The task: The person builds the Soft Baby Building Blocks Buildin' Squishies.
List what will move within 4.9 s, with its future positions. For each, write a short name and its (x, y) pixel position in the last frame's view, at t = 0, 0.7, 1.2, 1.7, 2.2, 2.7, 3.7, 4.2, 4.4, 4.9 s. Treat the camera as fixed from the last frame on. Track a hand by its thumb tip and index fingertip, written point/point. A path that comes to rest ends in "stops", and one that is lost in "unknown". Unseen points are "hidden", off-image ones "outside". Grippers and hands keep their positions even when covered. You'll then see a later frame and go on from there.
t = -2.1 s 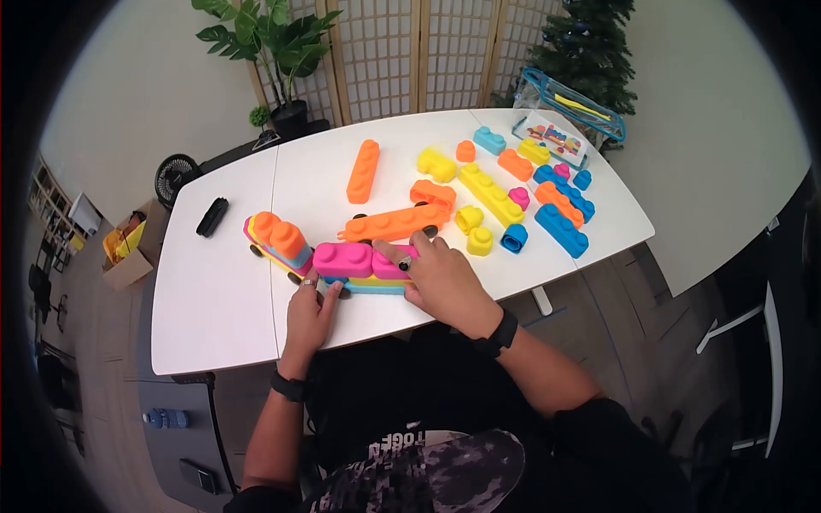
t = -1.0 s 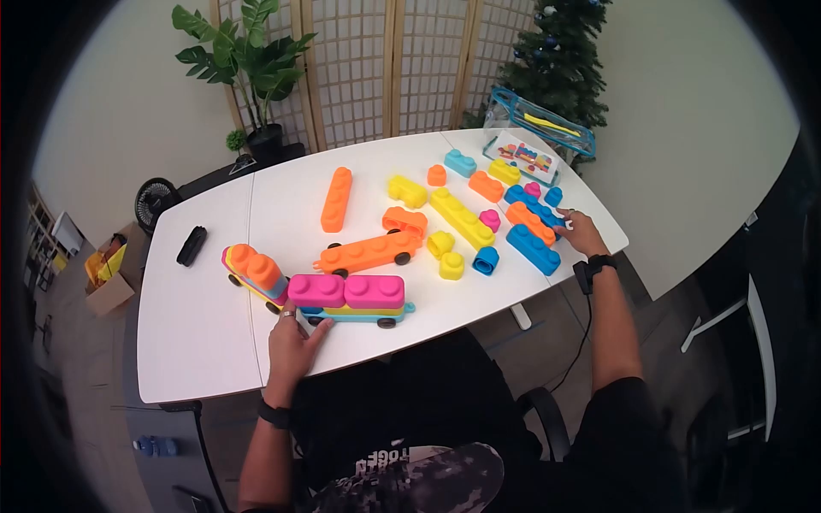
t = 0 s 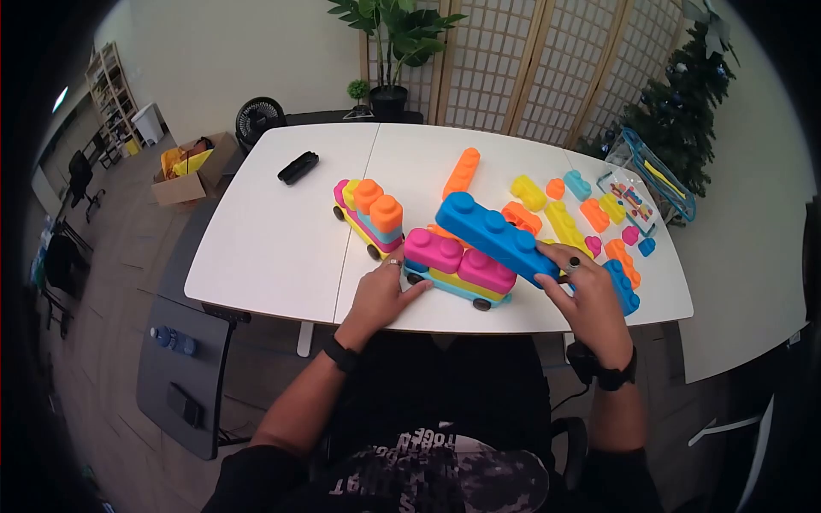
pink-topped stack of blocks: (455, 265) (455, 265) (455, 265) (456, 263) (457, 263) (457, 266) (338, 278) (328, 283) (329, 284) (341, 287)
long blue four-stud block: (498, 239) (665, 275) (652, 271) stops
long orange four-stud block: (462, 173) (462, 173) (462, 173) (462, 173) (462, 173) (462, 173) (462, 173) (461, 157) (447, 158) (443, 268)
left hand: (429, 286)/(408, 244) (426, 290)/(405, 249) (429, 286)/(405, 242) (424, 276)/(416, 230) (420, 269)/(419, 232) (411, 270)/(376, 223) (304, 256)/(333, 254) (293, 263)/(319, 259) (295, 263)/(324, 262) (310, 266)/(334, 264)
right hand: (536, 278)/(539, 246) (660, 286)/(666, 291) (651, 279)/(663, 275) (478, 294)/(471, 251) (484, 295)/(470, 257) (483, 301)/(477, 266) (447, 191)/(471, 156) (450, 163)/(473, 150) (473, 181)/(467, 149) (474, 293)/(456, 248)

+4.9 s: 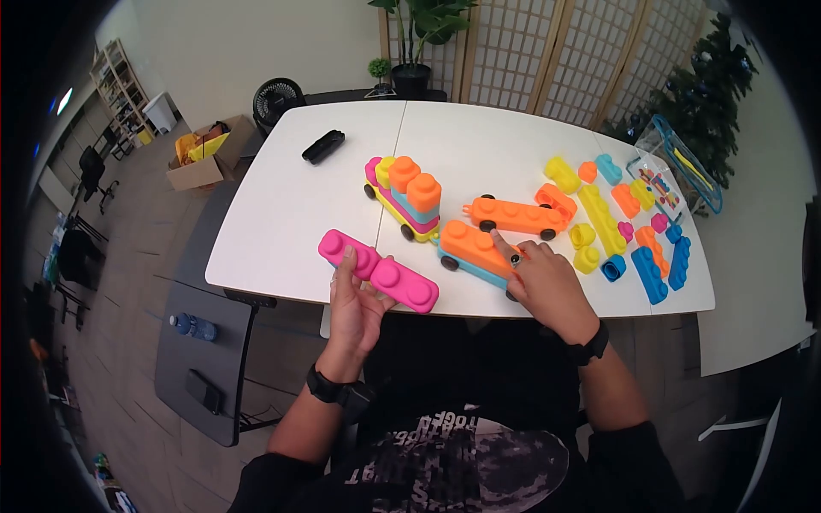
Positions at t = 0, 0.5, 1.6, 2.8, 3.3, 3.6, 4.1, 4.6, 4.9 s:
pink-topped stack of blocks: (377, 271) (429, 276) (509, 236) (501, 238) (506, 238) (495, 237) stops
long blue four-stud block: (679, 263) (679, 263) (679, 263) (679, 263) (679, 263) (679, 263) (680, 259) (674, 223) (533, 218)
long orange four-stud block: (484, 251) (497, 261) stops
left hand: (345, 249)/(368, 247) (397, 253)/(419, 249) (464, 207)/(454, 192) (463, 246)/(442, 214) (459, 248)/(466, 200) (462, 251)/(462, 197) (458, 252)/(446, 209) (477, 252)/(437, 197) (483, 259)/(442, 204)
right hand: (514, 278)/(497, 231) (478, 344)/(478, 283) (544, 277)/(545, 234) (543, 279)/(533, 229) (537, 286)/(534, 227) (540, 292)/(555, 233) (673, 271)/(684, 268) (672, 267)/(687, 233) (569, 263)/(555, 213)

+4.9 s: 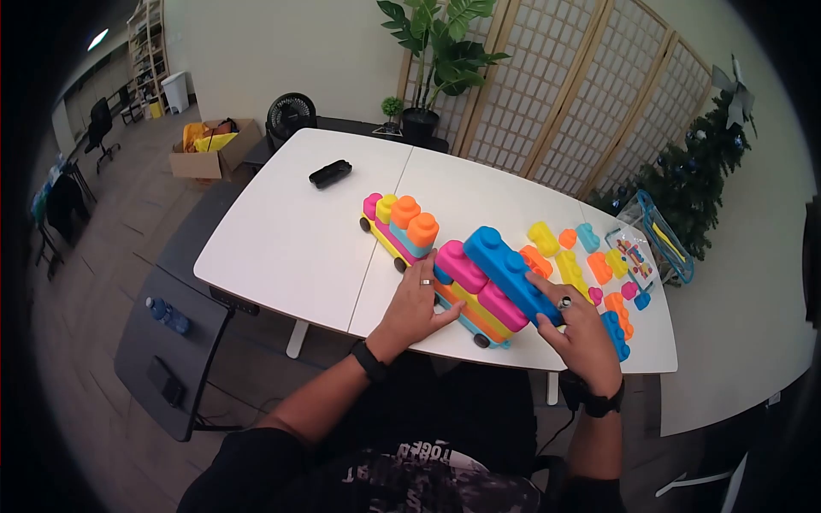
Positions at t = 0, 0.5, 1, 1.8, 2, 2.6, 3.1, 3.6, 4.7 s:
long blue four-stud block: (513, 276) (485, 267) (475, 260) (469, 258) (480, 263) stops
small orange one-stud block: (568, 239) (568, 239) (568, 239) (568, 239) (568, 239) (568, 239) (568, 239) (567, 239) (451, 218)
left hand: (462, 306)/(434, 252) (459, 304)/(437, 254) (448, 297)/(430, 261) (434, 302)/(417, 259) (437, 304)/(417, 259) stops
right hand: (539, 318)/(532, 273) (506, 314)/(499, 255) (507, 309)/(501, 252) (491, 305)/(507, 247) (543, 315)/(563, 286) (584, 332)/(591, 317) (585, 269)/(591, 257) (568, 235)/(569, 230) (445, 218)/(455, 200)

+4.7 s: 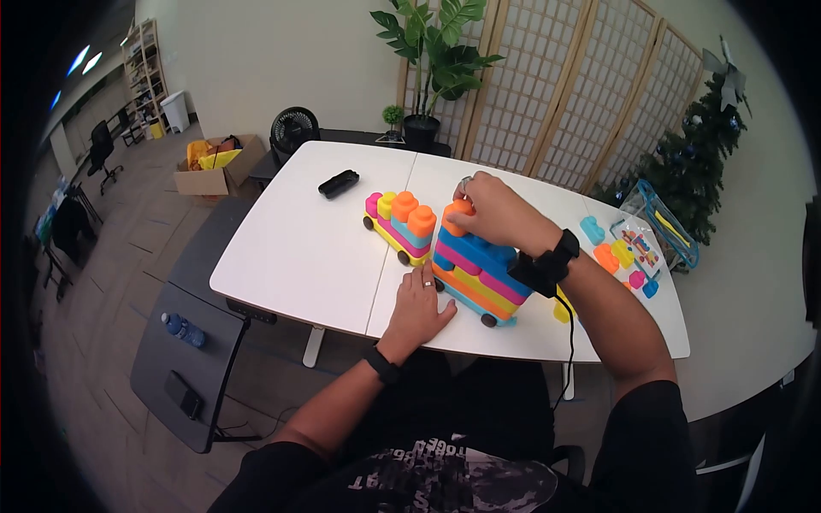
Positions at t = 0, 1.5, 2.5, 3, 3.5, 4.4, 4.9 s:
pink-topped stack of blocks: (476, 278) (487, 301) (457, 271) (466, 268) stops
long blue four-stud block: (488, 256) (484, 260) (453, 231) (457, 225) stops
long orange four-stud block: (471, 296) (485, 320) (453, 288) (460, 287) stops
light blue wheeled base: (468, 304) (484, 328) (452, 297) stops
yellow wheeled car stacked with colorful blocks: (399, 226) (399, 226) (386, 197) (398, 197) stops
small orange one-stud block: (458, 217) (458, 206) (441, 178) stops
orange wheeled base: hidden (506, 253) (495, 309) (508, 309) (512, 309) (507, 314) (507, 314)
left hand: (452, 303)/(427, 260) (480, 312)/(498, 247) (439, 270)/(465, 214) (415, 275)/(413, 212) (411, 285)/(401, 257) (412, 289)/(404, 266) (444, 315)/(432, 279)
right hand: (452, 217)/(460, 199) (512, 270)/(513, 244) (504, 326)/(498, 294) (514, 327)/(497, 288) (514, 329)/(507, 288) (583, 294)/(592, 286) (558, 324)/(561, 316)

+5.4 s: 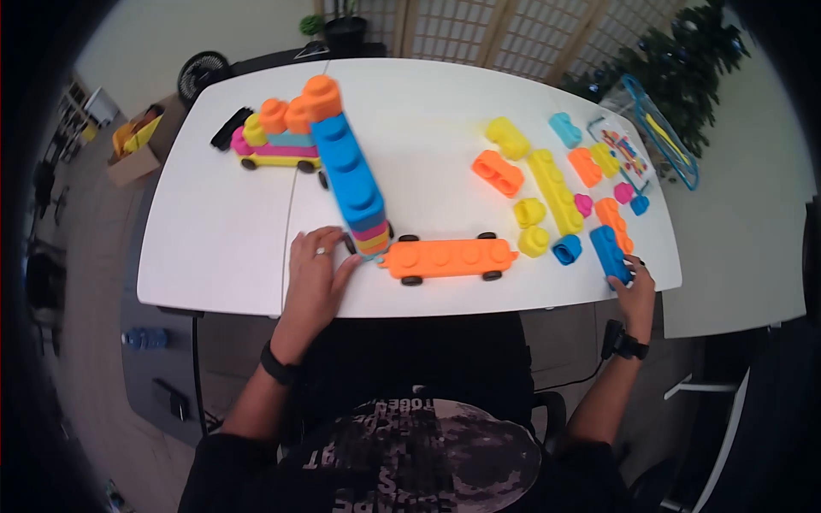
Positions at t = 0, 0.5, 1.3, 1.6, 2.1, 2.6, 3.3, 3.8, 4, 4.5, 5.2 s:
orange wheeled base: (449, 258) (449, 258) (449, 258) (449, 258) (449, 258) (449, 258) (449, 258) (449, 258) (449, 258) (449, 258) (444, 276)
blue three-stud block: (611, 254) (456, 248) (440, 253) stops
small yellow one-stud block: (534, 241) (534, 241) (534, 240) (508, 251) (499, 252) (496, 251) (499, 263) stops
left hand: (353, 259)/(340, 233) (349, 250)/(339, 231) (350, 252)/(343, 232) (349, 250)/(342, 231) (349, 251)/(342, 233) (346, 254)/(342, 235) (348, 243)/(341, 221) stops
right hand: (613, 279)/(626, 258) (492, 260)/(477, 229) (537, 251)/(544, 228) (521, 262)/(518, 245) (508, 270)/(497, 240) (511, 287)/(492, 238) (510, 294)/(499, 237) (506, 284)/(506, 241) (508, 282)/(502, 238) (502, 280)/(496, 242) (511, 283)/(490, 242)

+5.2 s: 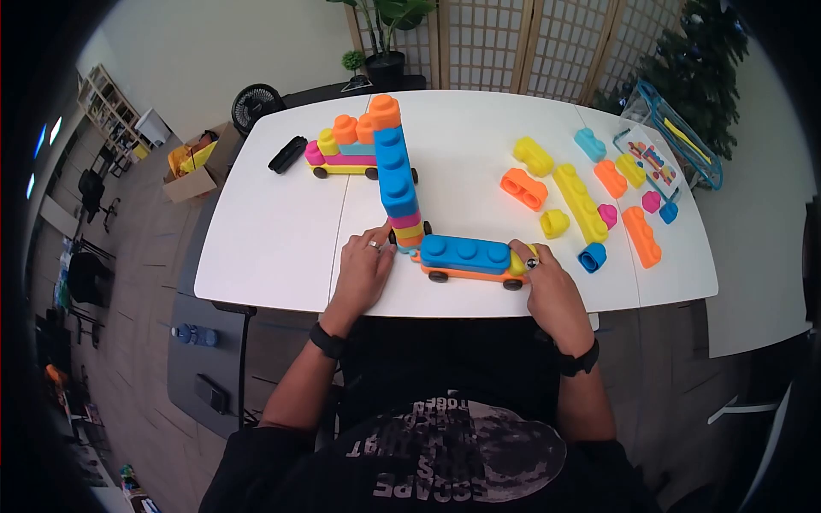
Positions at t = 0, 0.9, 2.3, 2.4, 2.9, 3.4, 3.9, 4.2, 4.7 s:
orange two-stud block: (523, 189) (523, 189) (523, 189) (523, 189) (523, 189) (523, 189) (514, 190) (460, 205) (444, 243)
right hand: (536, 280)/(514, 243) (496, 282)/(508, 247) (508, 294)/(519, 229) (540, 261)/(554, 209) (565, 194)/(567, 171) (581, 202)/(576, 177) (518, 198)/(525, 185) (467, 225)/(465, 197) (468, 262)/(450, 226)

